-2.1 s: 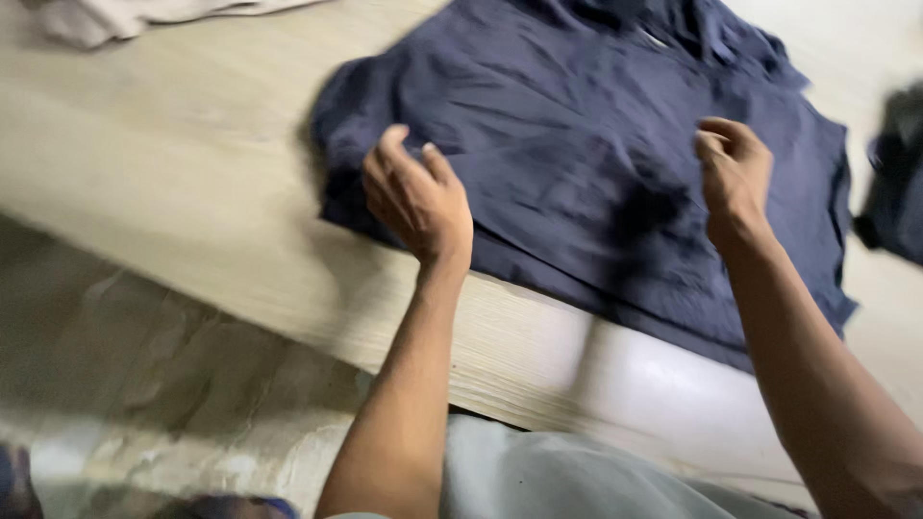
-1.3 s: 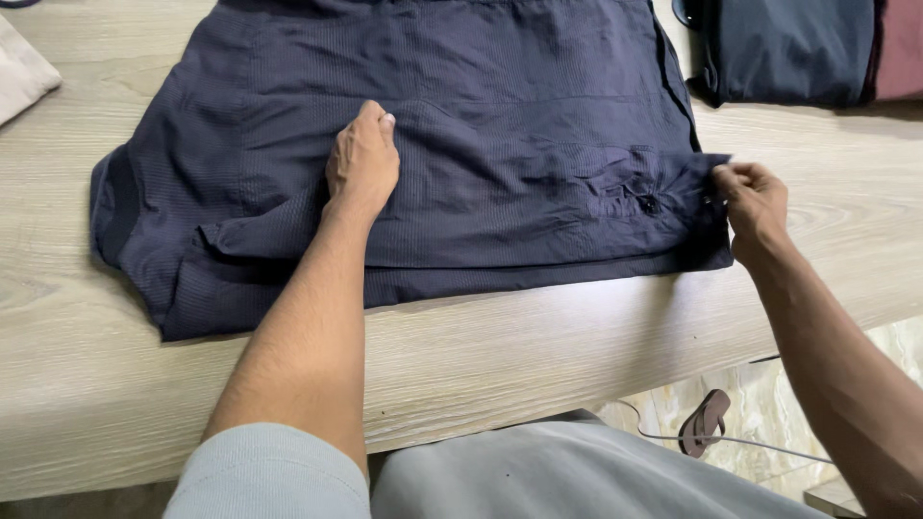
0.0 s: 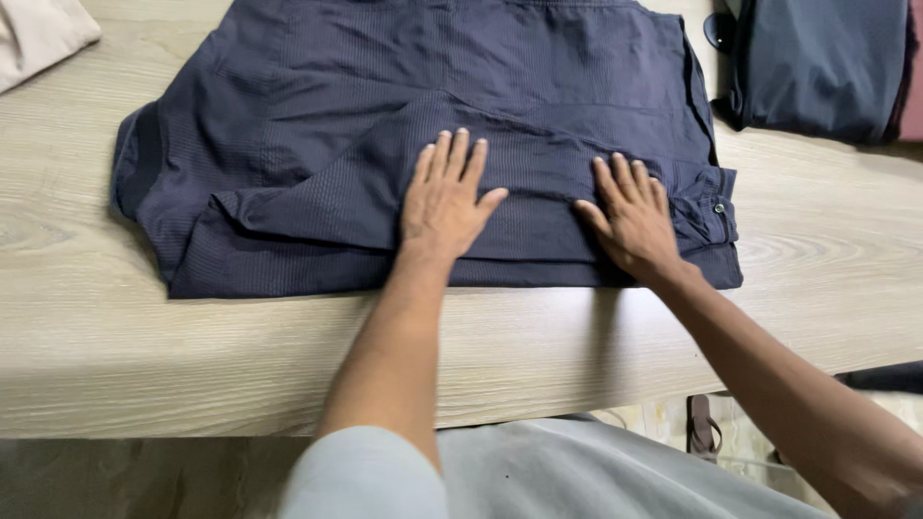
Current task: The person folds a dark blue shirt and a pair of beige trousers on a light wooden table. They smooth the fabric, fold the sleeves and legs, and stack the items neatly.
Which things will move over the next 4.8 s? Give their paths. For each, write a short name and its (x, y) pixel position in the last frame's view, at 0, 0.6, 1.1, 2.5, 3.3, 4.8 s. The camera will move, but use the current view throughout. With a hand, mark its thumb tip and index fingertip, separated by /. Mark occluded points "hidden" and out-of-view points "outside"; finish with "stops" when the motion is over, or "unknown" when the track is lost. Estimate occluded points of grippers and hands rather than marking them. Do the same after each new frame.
dark blue shirt: (440, 137) (443, 129) (451, 119) (439, 98) (451, 114) (435, 130)
left hand: (508, 188)/(482, 133) (371, 194)/(340, 143) (214, 211)/(221, 166) (241, 181)/(206, 202) (184, 156)/(191, 151) (486, 190)/(478, 144)
right hand: (580, 204)/(601, 157) (645, 204)/(667, 167) (644, 195)/(666, 164) (467, 72)/(475, 45) (445, 45)/(440, 41) (593, 199)/(619, 161)

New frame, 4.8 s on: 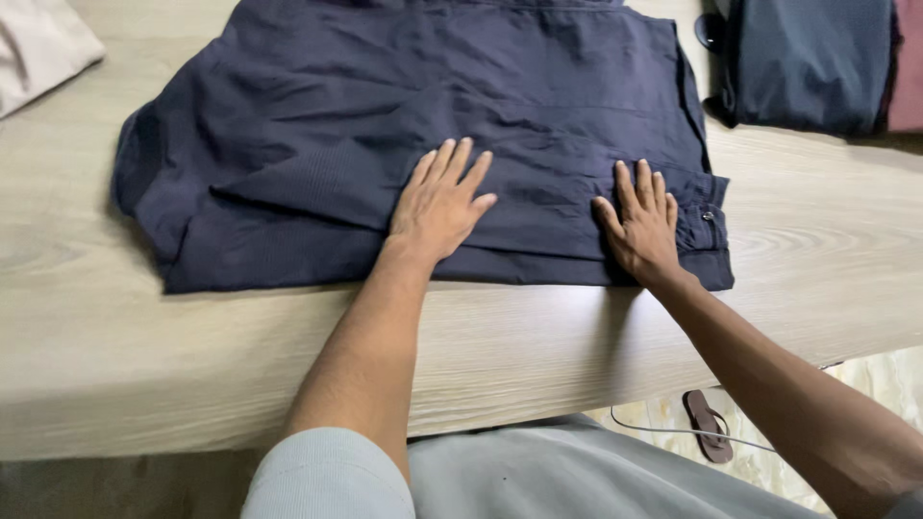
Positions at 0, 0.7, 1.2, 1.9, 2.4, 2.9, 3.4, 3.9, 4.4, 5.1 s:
dark blue shirt: (440, 137) (424, 131) (417, 137) (436, 137) (436, 143) (419, 141) (426, 140) (426, 147) (442, 132) (456, 144)
left hand: (495, 195)/(486, 150) (371, 147)/(342, 115) (512, 196)/(495, 148) (519, 184)/(502, 137) (450, 184)/(424, 139) (412, 179)/(378, 133) (256, 185)/(201, 144) (326, 229)/(272, 187) (189, 216)/(164, 234) (184, 240)/(182, 253)
right hand: (598, 202)/(623, 164) (653, 210)/(669, 181) (593, 201)/(612, 163) (638, 206)/(667, 175) (654, 217)/(689, 179) (659, 213)/(681, 179) (650, 213)/(674, 185) (585, 215)/(601, 174) (691, 217)/(716, 226) (720, 230)/(724, 251)

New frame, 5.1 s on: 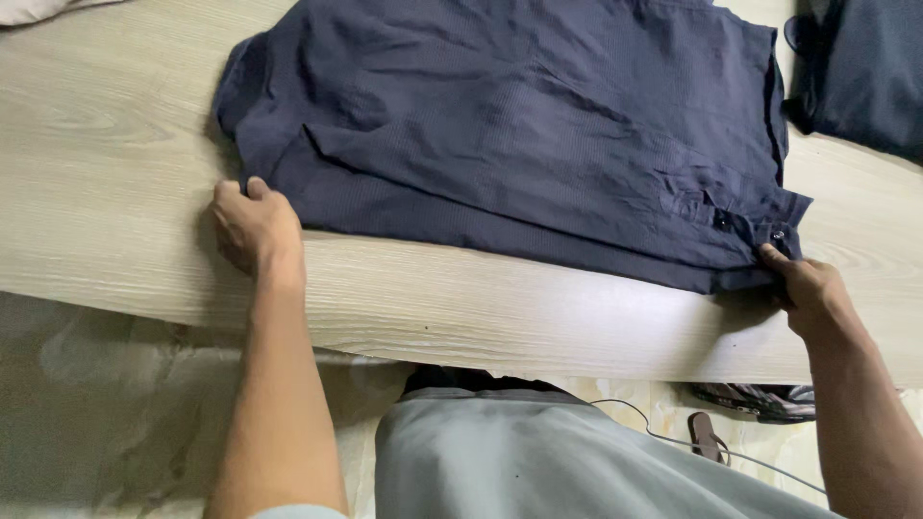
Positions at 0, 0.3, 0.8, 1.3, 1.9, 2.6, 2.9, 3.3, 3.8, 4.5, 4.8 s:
dark blue shirt: (519, 123) (513, 143) (511, 152) (502, 175) (508, 175) (489, 168) (481, 170) (497, 149) (496, 148) (486, 141) (495, 182)
left hand: (252, 179)/(247, 192) (238, 222)/(193, 198) (417, 158)/(385, 126) outside outside (353, 43)/(344, 45) (357, 68)/(336, 56) (493, 131)/(478, 87) (488, 147)/(475, 109) (509, 142)/(493, 107) (458, 254)/(450, 220)
right hand: (769, 247)/(768, 269) (790, 247)/(830, 235) (699, 218)/(727, 194) (734, 109)/(754, 84) (767, 103)/(770, 94) (768, 146)/(773, 152) (763, 172)/(766, 171) (626, 45)/(625, 19) outside (567, 78)/(528, 104) (480, 290)/(490, 275)

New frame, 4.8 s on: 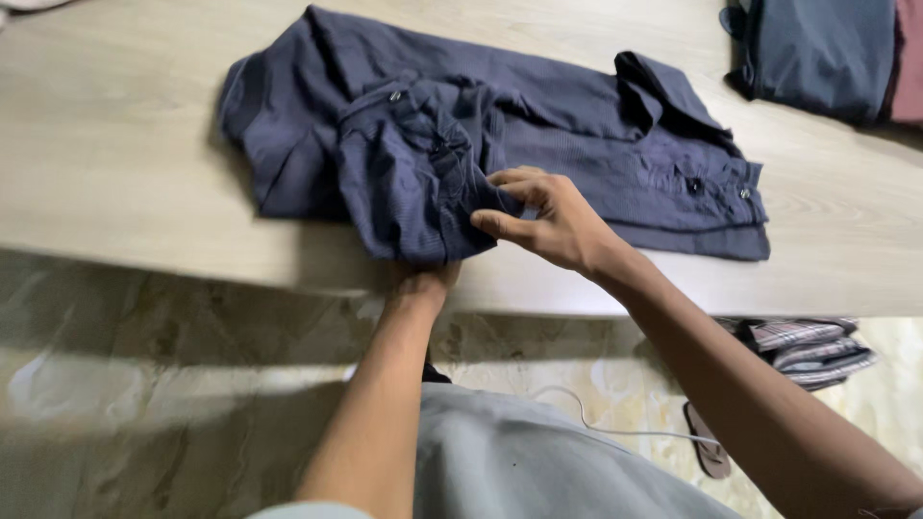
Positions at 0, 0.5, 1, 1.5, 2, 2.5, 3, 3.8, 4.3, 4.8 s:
dark blue shirt: (483, 144) (499, 173) (436, 159) (442, 175) (433, 181) (423, 190) (424, 186) (438, 183) (431, 187) (425, 192)
left hand: (453, 217)/(445, 188) (454, 277)/(457, 288) (556, 153)/(563, 133) (552, 159)/(554, 165) (557, 162)/(561, 146) (605, 184)/(601, 142) (603, 182)/(597, 140) (538, 96)/(526, 66) (578, 136)/(573, 96) (589, 156)/(581, 115)
right hand: (478, 226)/(485, 219) (537, 299)/(528, 264) (623, 152)/(619, 149) (614, 116)/(635, 99) (703, 119)/(687, 117) (702, 107)/(668, 134) (690, 137)/(680, 143) (632, 147)/(655, 111) (613, 135)/(635, 106) (662, 148)/(691, 121)

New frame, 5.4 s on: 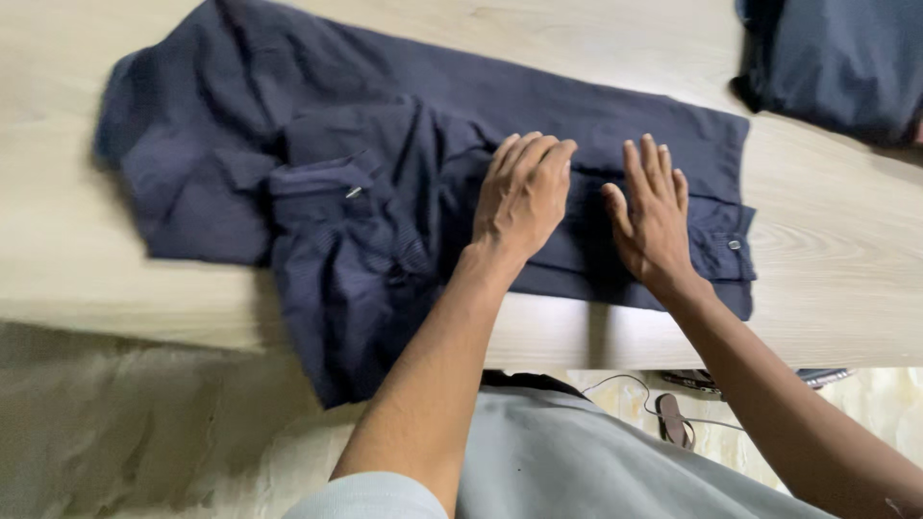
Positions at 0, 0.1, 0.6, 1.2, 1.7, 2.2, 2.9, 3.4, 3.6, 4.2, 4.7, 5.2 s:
dark blue shirt: (425, 173) (437, 178) (453, 183) (468, 303) (458, 332) (426, 345) (454, 235) (484, 180) (491, 180) (496, 191) (482, 176) (473, 198)
left hand: (564, 165)/(565, 146) (550, 165)/(554, 147) (312, 199)/(271, 168) (572, 477)/(566, 432) (483, 452)/(434, 427) (517, 513)/(498, 468) (338, 324)/(347, 293) (317, 133)/(328, 131) (331, 127)/(331, 126) (333, 104)/(342, 121) (317, 13)/(304, 43) (306, 35)/(302, 51)
right hand: (612, 192)/(634, 150) (589, 203)/(612, 158) (544, 281)/(561, 233) (561, 427)/(572, 379) outside outside (606, 482)/(576, 449) (538, 194)/(531, 190) (514, 160)/(518, 163) (526, 154)/(521, 172) (476, 202)/(489, 214) (489, 228)/(491, 241)

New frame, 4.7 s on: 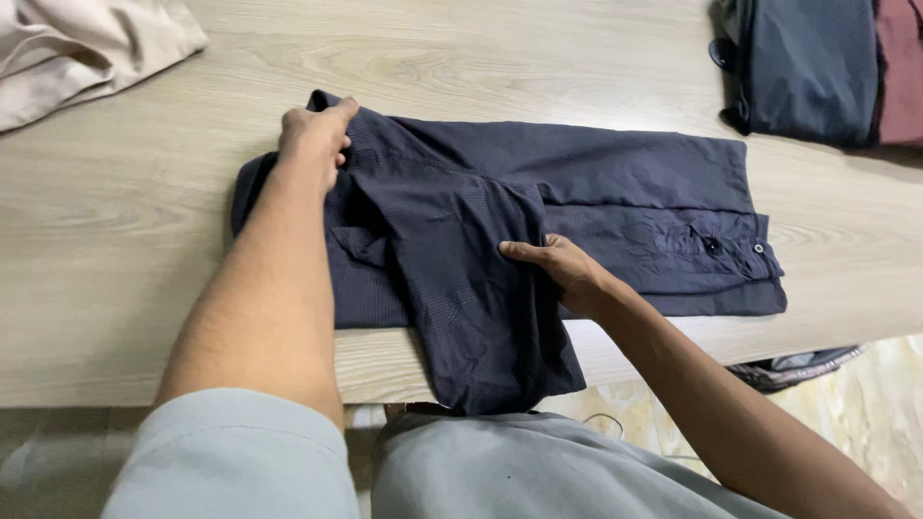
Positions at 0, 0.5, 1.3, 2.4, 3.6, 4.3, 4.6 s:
dark blue shirt: (505, 223) (499, 242) (494, 235) (476, 239) (469, 233) (473, 220) (482, 220)
left hand: (354, 103)/(341, 126) (341, 119)/(336, 132) (320, 143)/(312, 120) (283, 137)/(273, 152) (414, 150)/(365, 112) (486, 175)/(458, 135) (466, 167)/(441, 131)
right hand: (506, 247)/(513, 254) (520, 268)/(520, 278) (542, 267)/(535, 276) (599, 168)/(625, 142) (649, 166)/(680, 142) (600, 180)/(624, 145) (677, 193)/(700, 174)

